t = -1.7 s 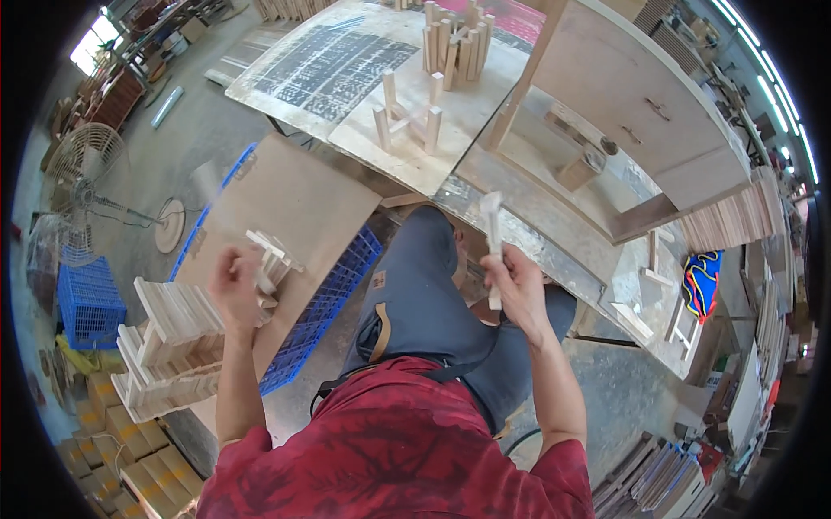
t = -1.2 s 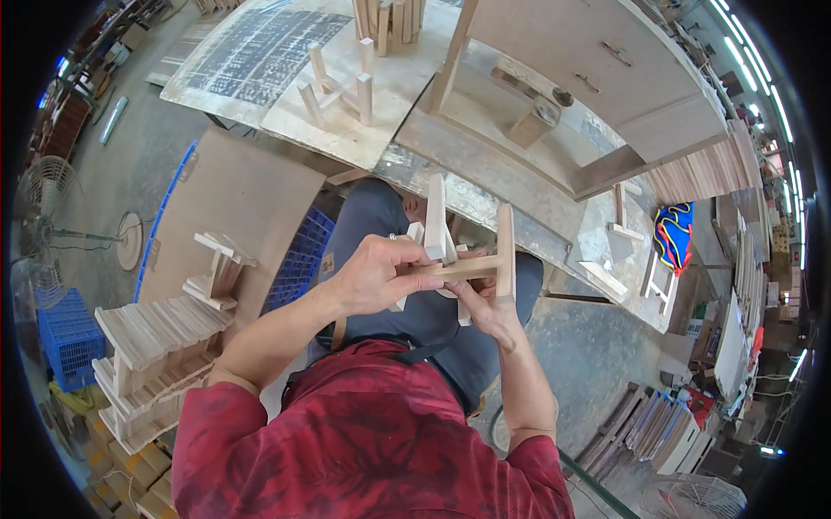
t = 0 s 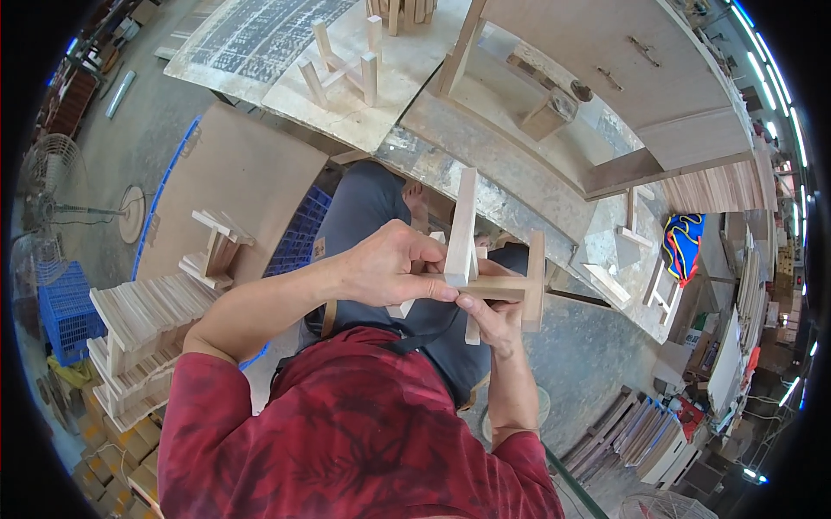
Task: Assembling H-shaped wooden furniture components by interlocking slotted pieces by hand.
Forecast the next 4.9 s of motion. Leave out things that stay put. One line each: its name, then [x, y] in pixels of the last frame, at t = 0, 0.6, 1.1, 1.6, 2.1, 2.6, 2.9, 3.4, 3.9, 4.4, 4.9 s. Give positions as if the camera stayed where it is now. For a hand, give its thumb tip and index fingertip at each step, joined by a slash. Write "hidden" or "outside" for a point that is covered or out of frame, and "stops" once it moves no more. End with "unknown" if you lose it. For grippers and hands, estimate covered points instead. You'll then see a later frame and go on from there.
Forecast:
H-shaped wooden piece: [469, 266] [457, 245] [481, 237] [582, 296] [556, 260] [543, 247] [536, 243] [581, 239] [590, 283] [582, 284] [580, 285]
H-shaped wooden piece: [480, 287] [460, 249] [411, 205] [483, 170] [478, 160] stops
left hand: [450, 294]/[450, 278] [442, 260]/[440, 263] [403, 241]/[408, 234] [456, 166]/[459, 159] [535, 279]/[537, 271] [523, 266]/[528, 263] [517, 263]/[519, 261] [565, 253]/[564, 252] [572, 292]/[567, 294] [561, 292]/[557, 295] [557, 285]/[553, 294]
right hand: [452, 300]/[468, 260] [471, 273]/[465, 248] [494, 267]/[487, 245] [570, 314]/[581, 298] [553, 271]/[556, 263] [599, 276]/[618, 270] [591, 275]/[609, 267] [624, 300]/[633, 276] [591, 315]/[601, 286] [586, 324]/[602, 299] [595, 324]/[599, 300]

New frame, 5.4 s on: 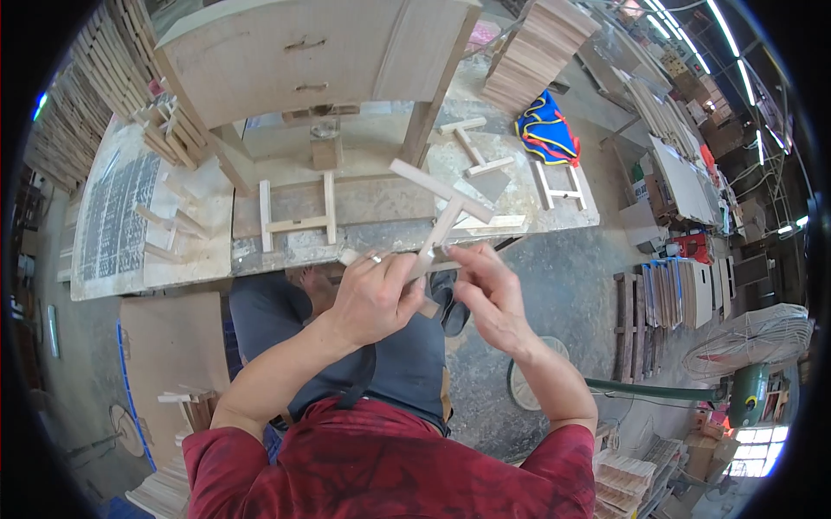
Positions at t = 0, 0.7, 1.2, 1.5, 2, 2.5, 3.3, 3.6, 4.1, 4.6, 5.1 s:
H-shaped wooden piece: [434, 241] [428, 247] [422, 252] [421, 248] [382, 237] [386, 248] [379, 274] [425, 241] [369, 232] [364, 277] [328, 284]
H-shaped wooden piece: [299, 223] [299, 223] [299, 223] [299, 223] [299, 223] [299, 223] [299, 223] [301, 229] [339, 286] [356, 282] [321, 288]
left hand: [415, 284]/[413, 268] [411, 283]/[407, 266] [413, 285]/[409, 267] [408, 282]/[405, 264] [371, 270]/[373, 264] [366, 277]/[373, 274] [326, 262]/[341, 271] [289, 236]/[284, 227] [324, 315]/[327, 306] [345, 304]/[351, 300] [314, 302]/[327, 308]
right hand: [460, 286]/[449, 257] [440, 292]/[438, 259] [426, 298]/[434, 257] [448, 298]/[451, 262] [483, 253]/[479, 253] [481, 260]/[483, 246] [425, 276]/[414, 253] [453, 274]/[453, 249] [407, 271]/[411, 248] [389, 302]/[392, 274] [370, 307]/[369, 280]

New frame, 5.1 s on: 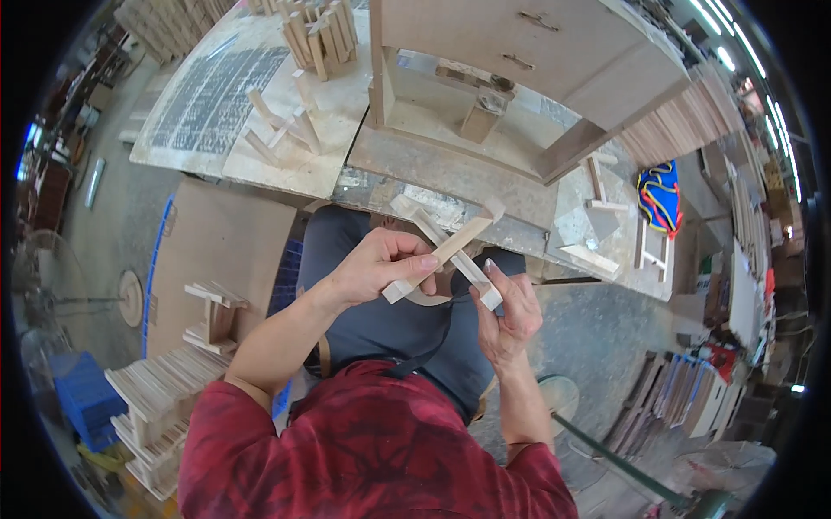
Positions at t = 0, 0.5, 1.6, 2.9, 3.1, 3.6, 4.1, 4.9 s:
H-shaped wooden piece: [449, 249] [451, 238] [332, 199] [424, 224] [429, 224] [429, 230] [428, 228] [358, 212]
H-shaped wooden piece: [445, 250] [448, 237] [339, 198] [424, 226] [426, 227] [427, 230] [425, 229] [381, 203]
left hand: [434, 262]/[439, 272] [442, 241]/[448, 243] [339, 210]/[343, 178] [411, 239]/[414, 244] [414, 240]/[415, 246] [415, 242]/[416, 250] [413, 240]/[415, 247] [374, 226]/[375, 187]
right hand: [477, 288]/[494, 263] [476, 282]/[489, 253] [429, 235]/[443, 190] [431, 257]/[437, 221] [432, 258]/[438, 223] [433, 262]/[438, 226] [433, 258]/[435, 228] [443, 237]/[446, 192]

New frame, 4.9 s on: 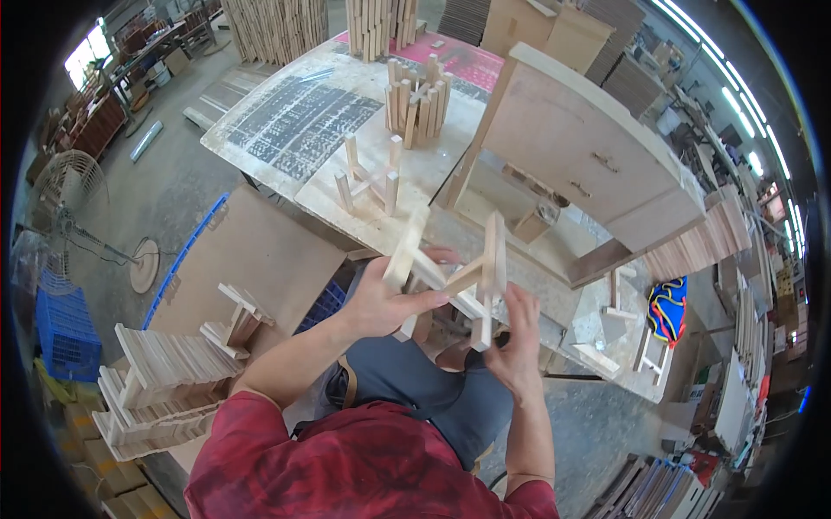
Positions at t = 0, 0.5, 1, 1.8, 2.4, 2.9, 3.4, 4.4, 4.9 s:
H-shaped wooden piece: [439, 283] [385, 190] [369, 169] [392, 172] stops
H-shaped wooden piece: [457, 280] [398, 196] [372, 171] [390, 174] stops
H-shaped wooden piece: [653, 365] [653, 365] [653, 365] [653, 365] [653, 365] [661, 368] [657, 396] [566, 341] [565, 341]
left hand: [445, 296]/[452, 265] [347, 218]/[347, 203] [374, 221]/[332, 174] [328, 201]/[308, 182] [316, 215]/[324, 219] [286, 271]/[281, 265] [491, 334]/[500, 318] [532, 361]/[537, 350] [536, 358]/[540, 353]
right hand: [489, 318]/[503, 283] [449, 210]/[446, 185] [417, 177]/[415, 157] [535, 350]/[551, 339] [620, 389]/[615, 387] [651, 376]/[656, 370] [649, 402]/[647, 398] [583, 345]/[596, 353] [579, 342]/[585, 343]

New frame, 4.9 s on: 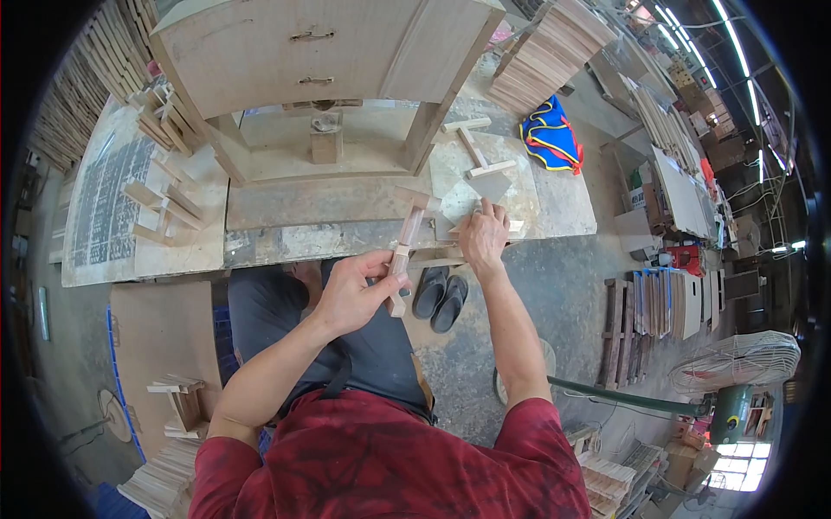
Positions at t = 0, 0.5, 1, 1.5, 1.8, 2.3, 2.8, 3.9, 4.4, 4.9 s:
H-shaped wooden piece: [403, 250] [409, 243] [401, 266] [402, 273] [399, 266] [391, 270] [381, 263] [345, 256] [293, 248] [266, 256]
H-shaped wooden piece: [474, 148] [474, 148] [474, 148] [474, 148] [474, 148] [474, 148] [474, 148] [474, 148] [472, 150] [542, 162]
left hand: [400, 278]/[406, 267] [410, 268]/[413, 260] [402, 290]/[406, 284] [399, 295]/[405, 286] [396, 294]/[399, 277] [385, 285]/[383, 253] [388, 287]/[386, 273] [348, 281]/[357, 269] [297, 278]/[308, 266] [285, 275]/[299, 268]
right hand: [466, 220]/[475, 217] [472, 254]/[471, 230] [441, 276]/[417, 255] [448, 287]/[429, 276] [447, 282]/[430, 268] [426, 299]/[407, 262] [409, 298]/[405, 262] [481, 240]/[480, 241] [493, 179]/[499, 171] [537, 177]/[533, 180]

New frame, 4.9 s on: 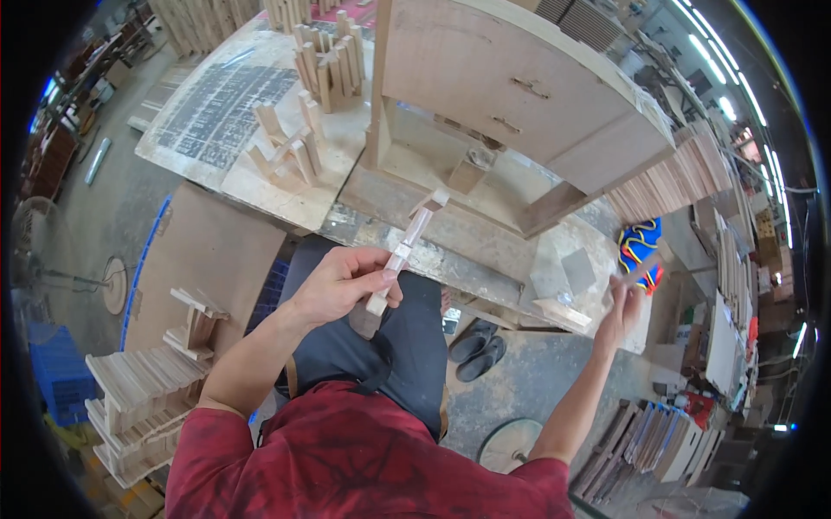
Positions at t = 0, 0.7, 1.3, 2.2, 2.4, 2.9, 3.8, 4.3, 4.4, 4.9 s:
H-shaped wooden piece: [403, 252] [442, 318] [429, 315] [409, 326] [412, 332] [417, 336] [418, 325] [447, 262] [447, 263] [444, 230]
H-shaped wooden piece: [635, 274] [414, 338] [414, 330] [386, 338] [382, 340] [373, 344] [390, 327] [427, 266] [424, 264] [438, 233]
left hand: [395, 272]/[406, 271] [421, 334]/[427, 343] [410, 331]/[411, 344] [386, 354]/[389, 324] [390, 358]/[391, 330] [395, 378]/[397, 339] [402, 345]/[401, 342] [416, 290]/[419, 273] [415, 291]/[418, 274] [416, 249]/[415, 239]
right hand: [623, 283]/[617, 284] [477, 338]/[456, 338] [459, 333]/[439, 333] [408, 371]/[407, 343] [401, 368]/[412, 339] [407, 365]/[412, 340] [418, 335]/[419, 310] [458, 264]/[450, 271] [457, 268]/[449, 272] [492, 214]/[441, 239]

